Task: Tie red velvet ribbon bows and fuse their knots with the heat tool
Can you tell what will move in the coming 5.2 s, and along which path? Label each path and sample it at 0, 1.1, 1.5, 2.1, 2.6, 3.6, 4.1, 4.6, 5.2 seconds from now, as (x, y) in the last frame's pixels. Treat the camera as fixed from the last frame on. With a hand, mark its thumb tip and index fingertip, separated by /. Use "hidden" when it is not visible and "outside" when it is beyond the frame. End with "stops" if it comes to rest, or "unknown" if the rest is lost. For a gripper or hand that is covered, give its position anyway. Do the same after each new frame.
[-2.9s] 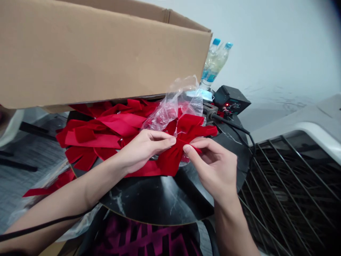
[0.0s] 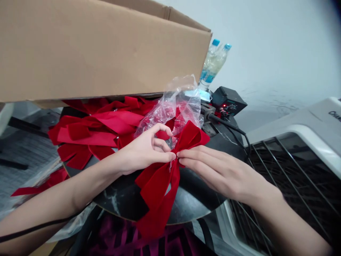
red velvet ribbon bow: (175, 156) (172, 158) (172, 155) (177, 157) (178, 156) (176, 151) (181, 157) (180, 163) (179, 158)
left hand: (179, 157)/(171, 138) (173, 161)/(172, 139) (170, 160)/(167, 140) (176, 154)/(173, 148) (181, 165)/(178, 155) (182, 151)/(172, 151) (179, 153)/(176, 157) (183, 162)/(177, 162) (184, 155)/(179, 164)
right hand: (193, 169)/(181, 164) (185, 162)/(177, 159) (187, 173)/(179, 166) (194, 172)/(181, 165) (194, 171)/(184, 164) (189, 159)/(180, 152) (201, 170)/(184, 163) (198, 177)/(181, 168) (195, 173)/(184, 167)

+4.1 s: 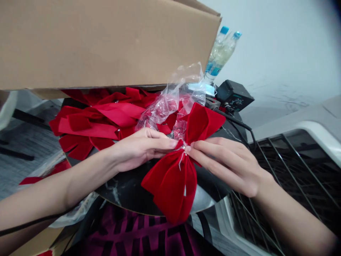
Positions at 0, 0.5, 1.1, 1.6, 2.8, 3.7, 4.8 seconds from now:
red velvet ribbon bow: (183, 149) (182, 156) (182, 151) (181, 153) (173, 156) (174, 154) (178, 148)
left hand: (182, 145)/(178, 149) (185, 154)/(179, 155) (187, 148)/(181, 157) (185, 149)/(178, 158) (184, 160)/(180, 156) (180, 161)/(188, 155) (184, 156)/(185, 149)
right hand: (204, 163)/(187, 156) (202, 170)/(183, 161) (198, 167)/(187, 160) (199, 172)/(185, 165) (187, 163)/(178, 157) (190, 149)/(179, 146) (189, 152)/(186, 152)

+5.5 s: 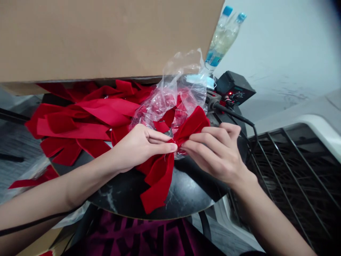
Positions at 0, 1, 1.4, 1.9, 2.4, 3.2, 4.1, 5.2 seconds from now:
red velvet ribbon bow: (175, 144) (172, 134) (172, 136) (171, 140) (172, 145) (174, 145) (173, 142) (178, 148)
left hand: (178, 153)/(181, 143) (175, 136)/(174, 128) (173, 140)/(171, 128) (173, 143)/(170, 135) (180, 150)/(174, 122) (174, 147)/(174, 142) (172, 146)/(159, 134) (176, 150)/(178, 149)
right hand: (186, 147)/(185, 144) (179, 144)/(175, 145) (177, 148)/(174, 142) (171, 149)/(169, 152) (172, 145)/(174, 149) (179, 155)/(176, 154) (180, 139)/(180, 149) (178, 148)/(181, 149)

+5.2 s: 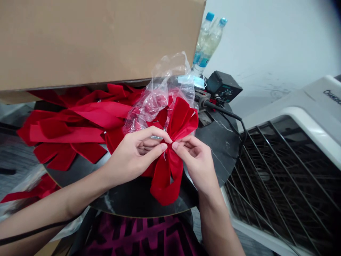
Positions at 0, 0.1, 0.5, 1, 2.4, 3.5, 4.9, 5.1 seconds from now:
red velvet ribbon bow: (170, 144) (171, 144) (167, 143) (165, 141) (161, 141) stops
black soldering iron heat tool: (216, 107) (216, 107) (216, 107) (216, 106) (207, 153) (204, 151) (199, 156) (199, 155)
left hand: (168, 146)/(170, 145) (169, 146)/(170, 144) (170, 142)/(167, 139) (167, 139)/(166, 137) (162, 141)/(164, 136) stops
right hand: (171, 144)/(174, 145) (171, 145)/(174, 146) (211, 112)/(212, 118) (208, 106)/(215, 101) (191, 150)/(199, 147) (185, 148)/(192, 146) (183, 153)/(191, 153) (182, 153)/(190, 152)

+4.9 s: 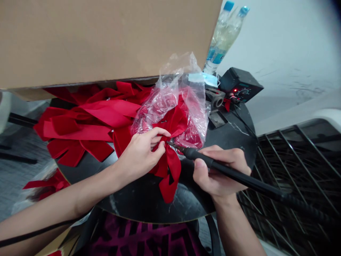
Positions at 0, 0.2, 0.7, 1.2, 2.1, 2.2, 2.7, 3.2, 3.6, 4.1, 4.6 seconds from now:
red velvet ribbon bow: (167, 142) (167, 142) (167, 140) (166, 139) (174, 143) (174, 141) (171, 140) (170, 138) (172, 141) (172, 133) (164, 123)
black soldering iron heat tool: (215, 164) (214, 164) (284, 137) (252, 109) (233, 107) stops
left hand: (167, 144)/(172, 137) (168, 143)/(172, 135) (166, 142)/(169, 136) (166, 140)/(169, 134) (172, 143)/(166, 132) (171, 140)/(169, 131) (171, 153)/(173, 131) (169, 151)/(172, 132) (168, 153)/(172, 133) (168, 135)/(172, 127) (155, 119)/(158, 116)
right hand: (193, 158)/(202, 159) (192, 158)/(202, 157) (274, 131)/(286, 138) (243, 105)/(252, 109) (221, 109)/(226, 111) (220, 118)/(223, 128) (218, 144)/(217, 147) (270, 143)/(296, 136) (180, 157)/(179, 150) (167, 160)/(169, 149) (185, 239)/(180, 240)

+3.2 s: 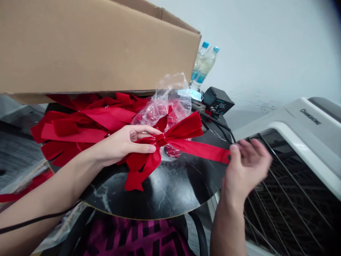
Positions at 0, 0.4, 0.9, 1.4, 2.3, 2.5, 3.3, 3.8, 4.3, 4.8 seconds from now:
red velvet ribbon bow: (161, 141) (162, 143) (163, 135) (156, 127) (159, 137) (159, 131) (163, 158) (161, 150) (158, 154) (149, 157)
left hand: (159, 150)/(163, 135) (159, 152)/(163, 137) (159, 137)/(162, 131) (149, 124)/(152, 122) (153, 133)/(156, 128) (154, 129)/(156, 124) (125, 162)/(148, 145) (132, 148)/(131, 130) (134, 143)/(131, 126) (131, 141)/(130, 132)
right hand: (234, 144)/(250, 140) (168, 155)/(168, 151) (158, 158)/(160, 150) (172, 229)/(168, 230) (177, 208)/(177, 213) (207, 205)/(201, 195) (177, 158)/(167, 141) (183, 148)/(184, 147) (170, 164)/(173, 144) (166, 149)/(167, 152)

